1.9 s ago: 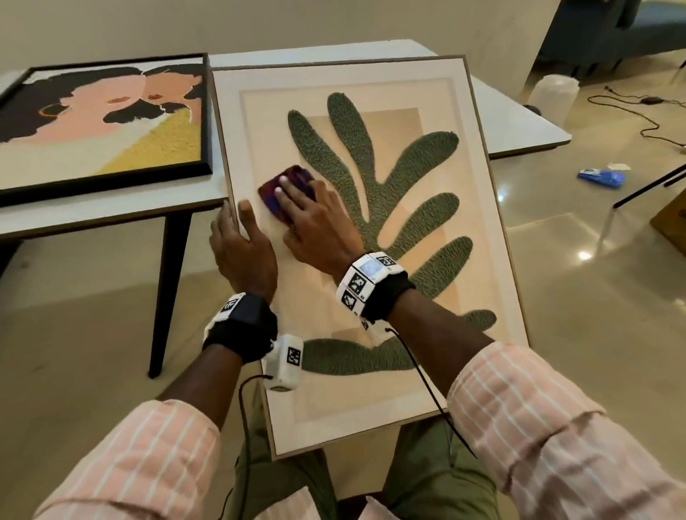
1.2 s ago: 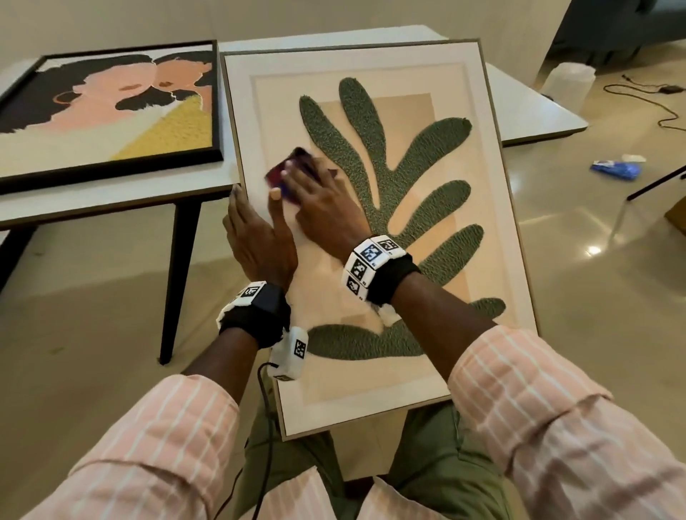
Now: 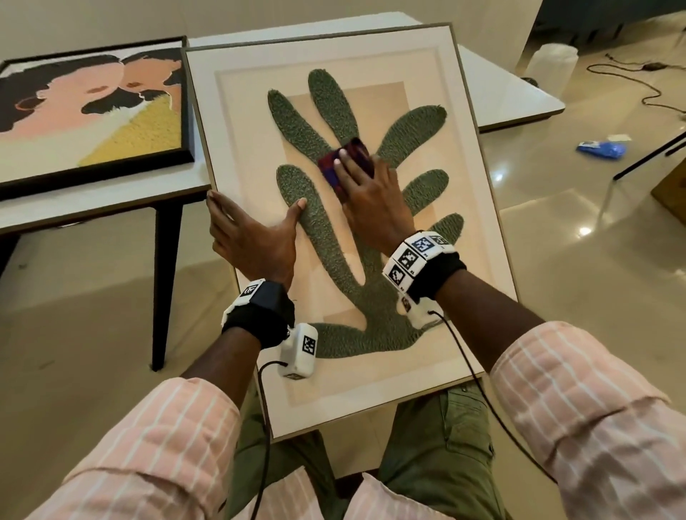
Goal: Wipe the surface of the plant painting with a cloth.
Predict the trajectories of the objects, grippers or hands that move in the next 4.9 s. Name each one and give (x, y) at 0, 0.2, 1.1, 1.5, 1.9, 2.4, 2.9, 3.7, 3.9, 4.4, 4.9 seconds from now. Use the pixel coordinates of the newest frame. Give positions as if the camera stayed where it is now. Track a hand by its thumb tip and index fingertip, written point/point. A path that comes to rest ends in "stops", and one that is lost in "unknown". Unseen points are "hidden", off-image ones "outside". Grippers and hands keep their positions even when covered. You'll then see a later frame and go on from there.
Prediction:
purple and red checked cloth: (346, 166) (387, 150) (389, 171) (272, 187) (265, 198) (311, 202) (359, 190) (461, 184) (398, 213) (275, 252) (301, 271)
left hand: (303, 197)/(212, 195) (302, 197)/(213, 195) (303, 199)/(216, 196) (229, 213)/(220, 206) (218, 236)/(218, 227) (259, 237)/(211, 239) (317, 227)/(222, 232) (318, 225)/(226, 233) (317, 226)/(225, 233) (238, 272)/(228, 257) (271, 274)/(225, 275)
right hand: (346, 199)/(343, 162) (377, 182)/(385, 140) (372, 196)/(394, 162) (268, 223)/(267, 180) (267, 237)/(253, 200) (309, 235)/(311, 195) (358, 221)/(357, 183) (438, 203)/(459, 175) (383, 242)/(395, 205) (285, 285)/(273, 243) (306, 309)/(291, 276)

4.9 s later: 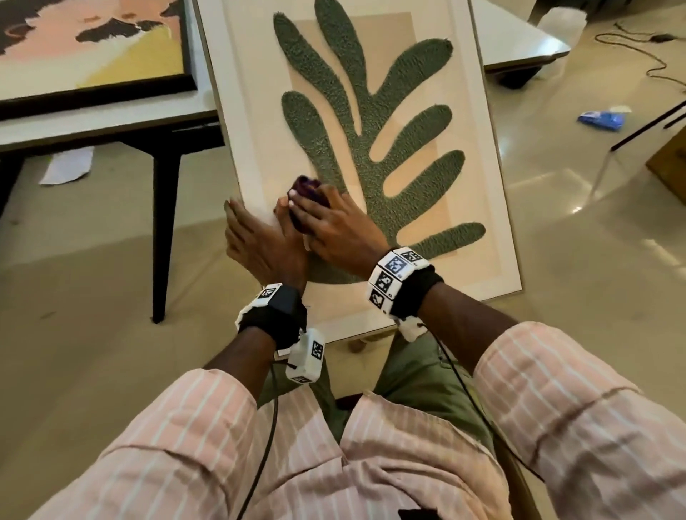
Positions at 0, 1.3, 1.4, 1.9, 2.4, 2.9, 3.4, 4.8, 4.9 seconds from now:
purple and red checked cloth: (307, 199) (423, 187) (384, 205) (277, 227) (331, 243) (408, 188) (434, 210) (302, 321) (312, 294)
left hand: (278, 198)/(232, 200) (334, 199)/(245, 205) (330, 197)/(247, 201) (234, 229)/(247, 219) (290, 217)/(245, 223) (290, 216)/(247, 222) (291, 218)/(241, 223) (258, 252)/(271, 262) (258, 253)/(269, 262)
right hand: (312, 236)/(297, 204) (406, 215)/(420, 179) (372, 240)/(382, 201) (290, 264)/(265, 237) (340, 276)/(326, 239) (405, 216)/(400, 181) (410, 232)/(436, 204) (310, 347)/(291, 332) (325, 326)/(301, 310)

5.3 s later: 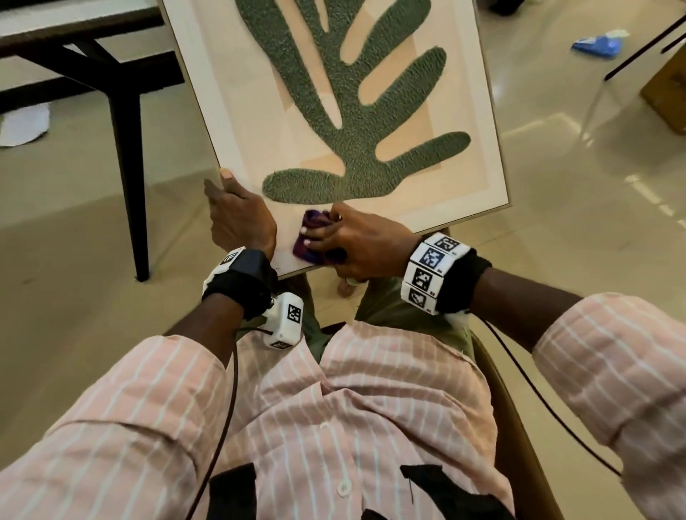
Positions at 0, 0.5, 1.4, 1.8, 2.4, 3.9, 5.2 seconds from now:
framed green plant painting: (334, 45) (339, 39) (334, 31) (333, 41) (318, 36) (331, 52) (333, 56)
purple and red checked cloth: (317, 236) (369, 205) (487, 144) (478, 21) outside outside outside
left hand: (221, 175)/(211, 179) (298, 150)/(260, 125) (359, 160)/(333, 133) outside outside outside outside
right hand: (333, 265)/(308, 244) (376, 235)/(361, 204) (487, 117)/(502, 127) outside outside outside outside

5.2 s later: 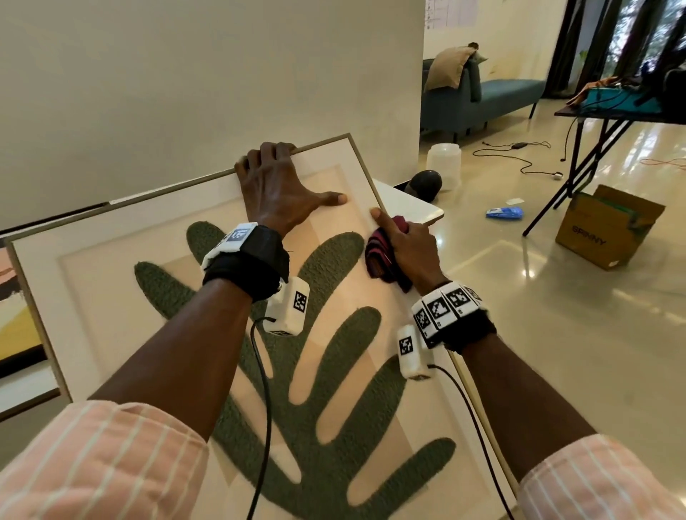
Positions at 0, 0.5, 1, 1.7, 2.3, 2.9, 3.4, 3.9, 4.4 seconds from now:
framed green plant painting: (279, 384) (281, 378) (277, 374) (274, 377) (279, 373) (278, 372) (273, 373) (270, 370) (268, 368)
purple and red checked cloth: (386, 252) (393, 266) (391, 282) (394, 315) (398, 330) (420, 364) (413, 362) (417, 374) (431, 399)
left hand: (344, 194)/(291, 152) (348, 198)/(298, 160) (341, 206)/(295, 173) (333, 228)/(290, 195) (380, 338)/(377, 269) (392, 349)/(377, 269) stops
right hand: (375, 208)/(386, 243) (375, 231)/(390, 252) (374, 244)/(392, 272) (378, 279)/(395, 306) (379, 287)/(391, 314) (401, 342)/(411, 346) (413, 312)/(416, 350) (431, 323)/(427, 351) (436, 344)/(438, 371)

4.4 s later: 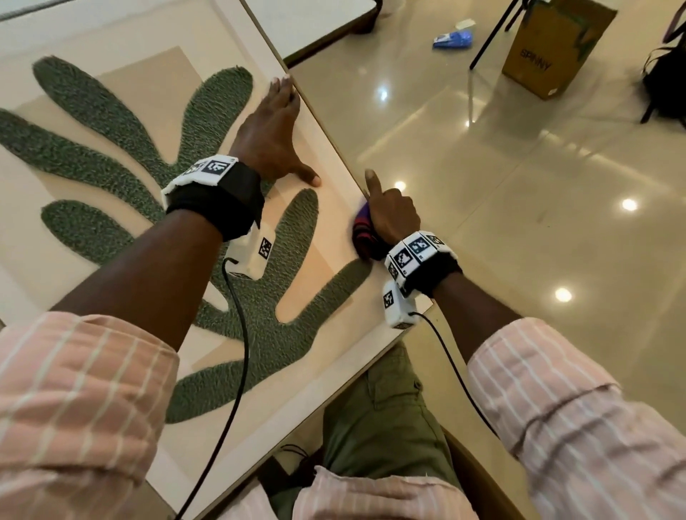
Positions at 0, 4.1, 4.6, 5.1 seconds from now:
framed green plant painting: (180, 225) (200, 200) stops
purple and red checked cloth: (369, 232) (344, 361) (296, 444) (313, 444)
left hand: (318, 185)/(289, 88) (69, 358)/(93, 348) (68, 359)/(91, 349) (64, 361)/(99, 354)
right hand: (370, 173)/(375, 204) (363, 321)/(338, 345) (290, 379)/(281, 413) (292, 406)/(293, 425)

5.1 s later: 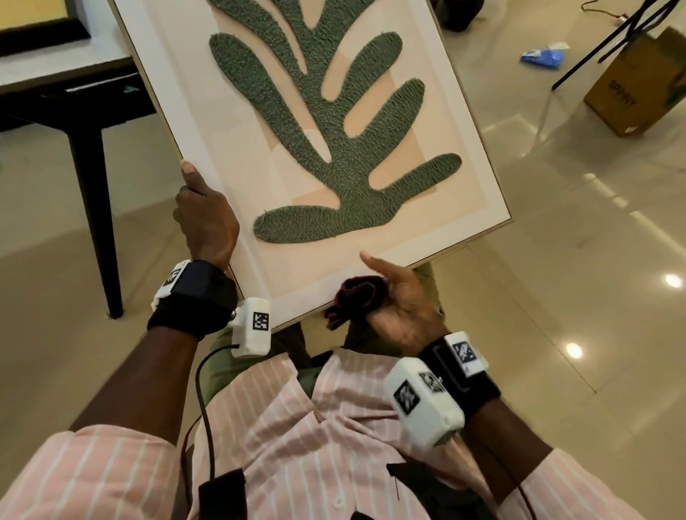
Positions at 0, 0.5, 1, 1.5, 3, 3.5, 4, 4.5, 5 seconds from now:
framed green plant painting: (314, 84) (313, 82) (307, 89) (307, 89) (307, 89) (300, 86) (304, 85) (304, 85) (313, 96)
purple and red checked cloth: (356, 300) (307, 331) (258, 304) (227, 301) (244, 280) (203, 219) (203, 213) (188, 158) (174, 117)
left hand: (185, 166)/(197, 187) (186, 164)/(204, 191) (164, 161)/(176, 191) (209, 258)/(182, 262) (252, 263)/(250, 255) (203, 198)/(209, 199) (206, 192)/(213, 192) (180, 128)/(193, 142) (165, 78)/(184, 102)
right hand: (348, 262)/(342, 283) (314, 323)/(290, 318) (234, 299)/(243, 282) (238, 288)/(243, 263) (248, 213)/(238, 190) (249, 262)/(234, 201) (251, 269)/(240, 205) (251, 270)/(235, 203) (227, 187)/(224, 163)

